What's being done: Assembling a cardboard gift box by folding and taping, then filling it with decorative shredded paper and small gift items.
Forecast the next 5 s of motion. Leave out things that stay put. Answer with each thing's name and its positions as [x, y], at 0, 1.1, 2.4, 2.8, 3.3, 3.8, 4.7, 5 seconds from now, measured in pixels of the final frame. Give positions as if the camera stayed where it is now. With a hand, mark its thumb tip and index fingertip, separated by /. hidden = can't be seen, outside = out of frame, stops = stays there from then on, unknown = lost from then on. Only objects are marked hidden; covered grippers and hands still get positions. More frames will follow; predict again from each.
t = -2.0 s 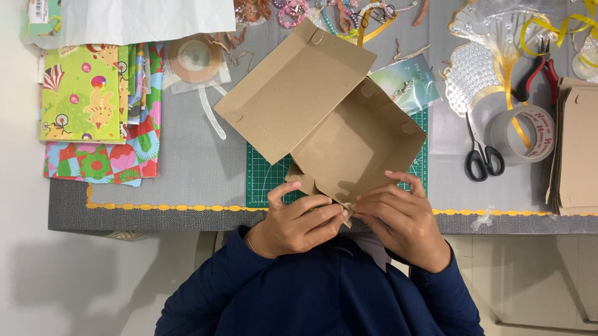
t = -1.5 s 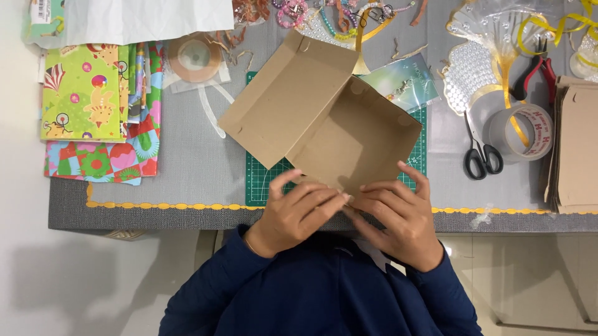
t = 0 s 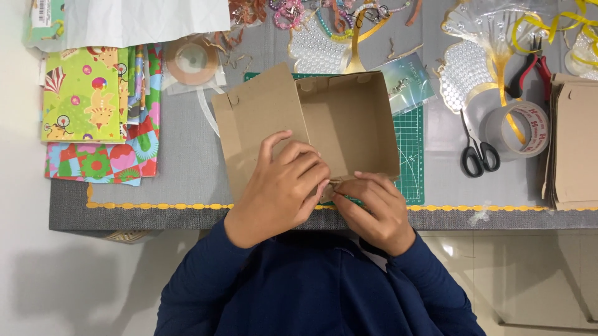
brown cardboard gift box: [308, 131] [308, 133] [319, 133] [320, 137] [335, 134] [329, 125] [353, 72] [349, 69]
left hand: [328, 179]/[325, 179] [323, 179]/[326, 182] [316, 179]/[323, 169] [314, 177]/[324, 168] [277, 173]/[282, 180] [271, 175]/[276, 180] [287, 114]/[296, 109] [279, 106]/[287, 101]
right hand: [334, 193]/[332, 199] [339, 186]/[335, 203] [323, 176]/[326, 179] [331, 173]/[331, 177] [360, 167]/[351, 172] [342, 164]/[341, 168] [371, 252]/[375, 250] [361, 263]/[382, 261]

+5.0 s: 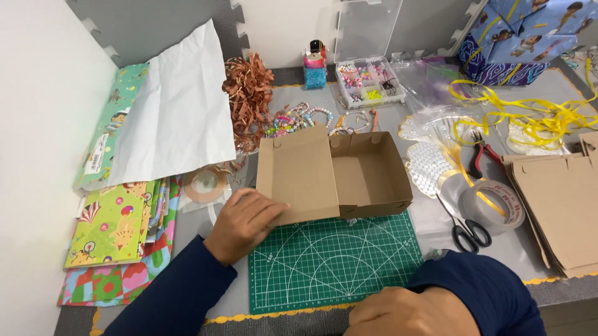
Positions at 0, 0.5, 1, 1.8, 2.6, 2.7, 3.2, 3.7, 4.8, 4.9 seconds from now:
brown cardboard gift box: [333, 175] [328, 177] [325, 183] [328, 180] [323, 177] [323, 176] [321, 172] [316, 173] [306, 205] [303, 198]
left hand: [280, 212]/[285, 207] [275, 211]/[281, 208] [291, 231]/[288, 225] [291, 227]/[289, 224] [290, 234]/[290, 228] [290, 232]/[289, 226] [299, 239]/[294, 227] [299, 239]/[305, 242] [303, 281]/[297, 269] [303, 273]/[295, 261]
right hand: outside [365, 273]/[384, 282] [297, 228]/[298, 229] [306, 233]/[298, 238] [306, 231]/[300, 238] [306, 231]/[299, 237] [301, 222]/[300, 229] [302, 230]/[297, 231] [344, 321]/[330, 262] [318, 278]/[326, 266]

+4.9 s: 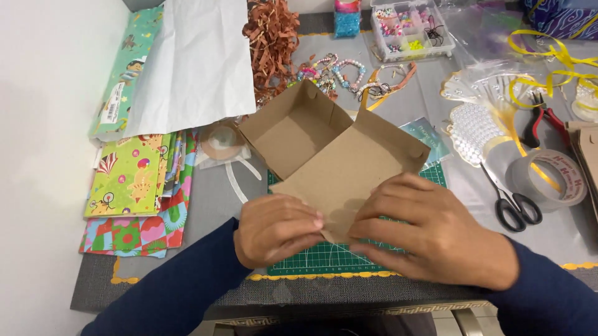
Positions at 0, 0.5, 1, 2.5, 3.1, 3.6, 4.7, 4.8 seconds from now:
brown cardboard gift box: [333, 157] [331, 150] [326, 146] [325, 142] [331, 120] [353, 114] [326, 169] [327, 165]
mint green cartoon wrapping paper with white back: [178, 67] [178, 67] [178, 67] [178, 67] [175, 69] [131, 68] [132, 97] [132, 97]
left hand: [328, 239]/[320, 226] [327, 231]/[325, 225] [329, 229]/[325, 228] [332, 218]/[326, 214] [198, 120]/[198, 95] [101, 131]/[33, 102] [281, 148]/[281, 141] [283, 153]/[283, 156]
right hand: [347, 246]/[357, 233] [339, 223]/[349, 216] [335, 226]/[340, 217] [342, 216]/[342, 218] [404, 158]/[393, 159] [453, 96]/[441, 95] [382, 79]/[390, 51] [350, 61]/[358, 25]

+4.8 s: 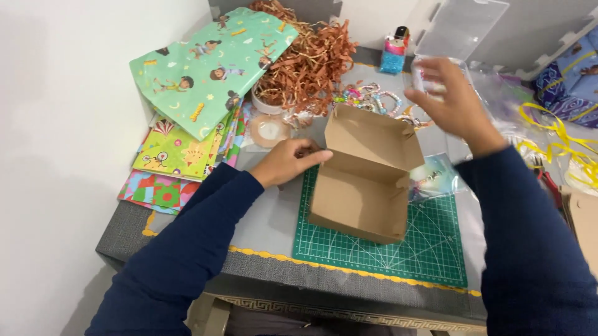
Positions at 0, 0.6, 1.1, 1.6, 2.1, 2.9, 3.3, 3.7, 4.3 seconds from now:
brown cardboard gift box: [364, 174] [351, 174] [359, 185] [359, 185] [359, 185] [359, 185] [359, 185] [359, 185] [354, 181]
bunch of brown shredded paper: [320, 60] [319, 62] [292, 40] [317, 91] [393, 126] [371, 202] [366, 199] [354, 191] [348, 196]
left hand: [330, 154]/[323, 158] [310, 134]/[300, 154] [295, 113]/[248, 78] [268, 110]/[288, 93] [329, 130]/[328, 99] [343, 220]/[354, 195] [339, 208]/[334, 203] [291, 163]/[312, 120] [343, 168]/[342, 168]
right hand: [404, 92]/[417, 64] [349, 38]/[340, 38] [340, 3]/[343, 9] [352, 62]/[358, 52] [465, 111]/[477, 101] [388, 198]/[371, 187] [382, 203]/[368, 194] [367, 240]/[352, 220] [356, 214]/[345, 210]

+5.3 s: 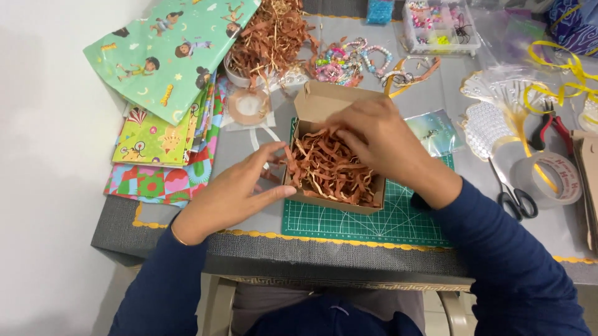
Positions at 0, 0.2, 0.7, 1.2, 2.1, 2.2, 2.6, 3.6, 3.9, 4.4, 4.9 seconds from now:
brown cardboard gift box: [338, 151] [343, 148] [342, 149] [342, 149] [338, 149] [345, 147] [361, 165] [362, 158] [364, 159] [360, 153] [362, 137]
bunch of brown shredded paper: [332, 168] [328, 170] [343, 173] [347, 169] [350, 197] stops
beaded keychain on card in clear sleeve: [432, 133] [432, 133] [432, 133] [420, 140] [469, 104] [472, 101] [370, 127] [346, 174] [346, 174] [357, 168] [357, 168]
left hand: [292, 191]/[288, 146] [291, 179]/[291, 161] [337, 152]/[348, 144] [333, 147]/[341, 136] [304, 124]/[278, 135] [309, 129]/[302, 126] [324, 131]/[327, 126] [320, 128]/[328, 123] [319, 127]/[329, 119] [322, 127]/[327, 102] [321, 111]/[320, 91]
right hand: [339, 138]/[329, 123] [328, 178]/[314, 172] [415, 151]/[382, 158] [430, 136]/[443, 110] [500, 73]/[502, 80] [507, 65]/[511, 77] [391, 85]/[389, 90] [336, 158]/[340, 124] [343, 185]/[336, 148] [432, 122]/[434, 152] [418, 107]/[404, 114]

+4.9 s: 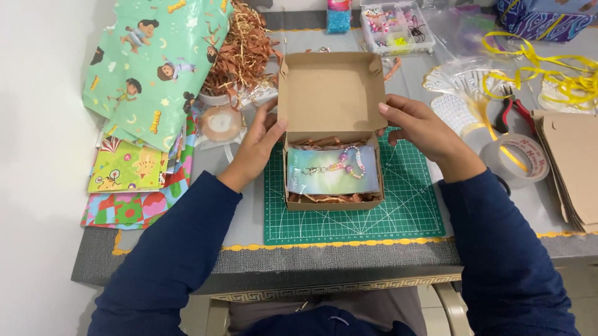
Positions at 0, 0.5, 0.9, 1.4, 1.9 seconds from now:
brown cardboard gift box: [333, 138] [334, 138] [334, 152] [332, 170] [336, 191]
left hand: [286, 117]/[285, 99] [283, 130]/[291, 114] [279, 141]/[295, 119] [277, 197]/[272, 143] [291, 231]/[296, 208]
right hand: [379, 103]/[369, 112] [383, 127]/[369, 97] [381, 145]/[368, 123] [397, 175]/[387, 122] [384, 227]/[385, 199]

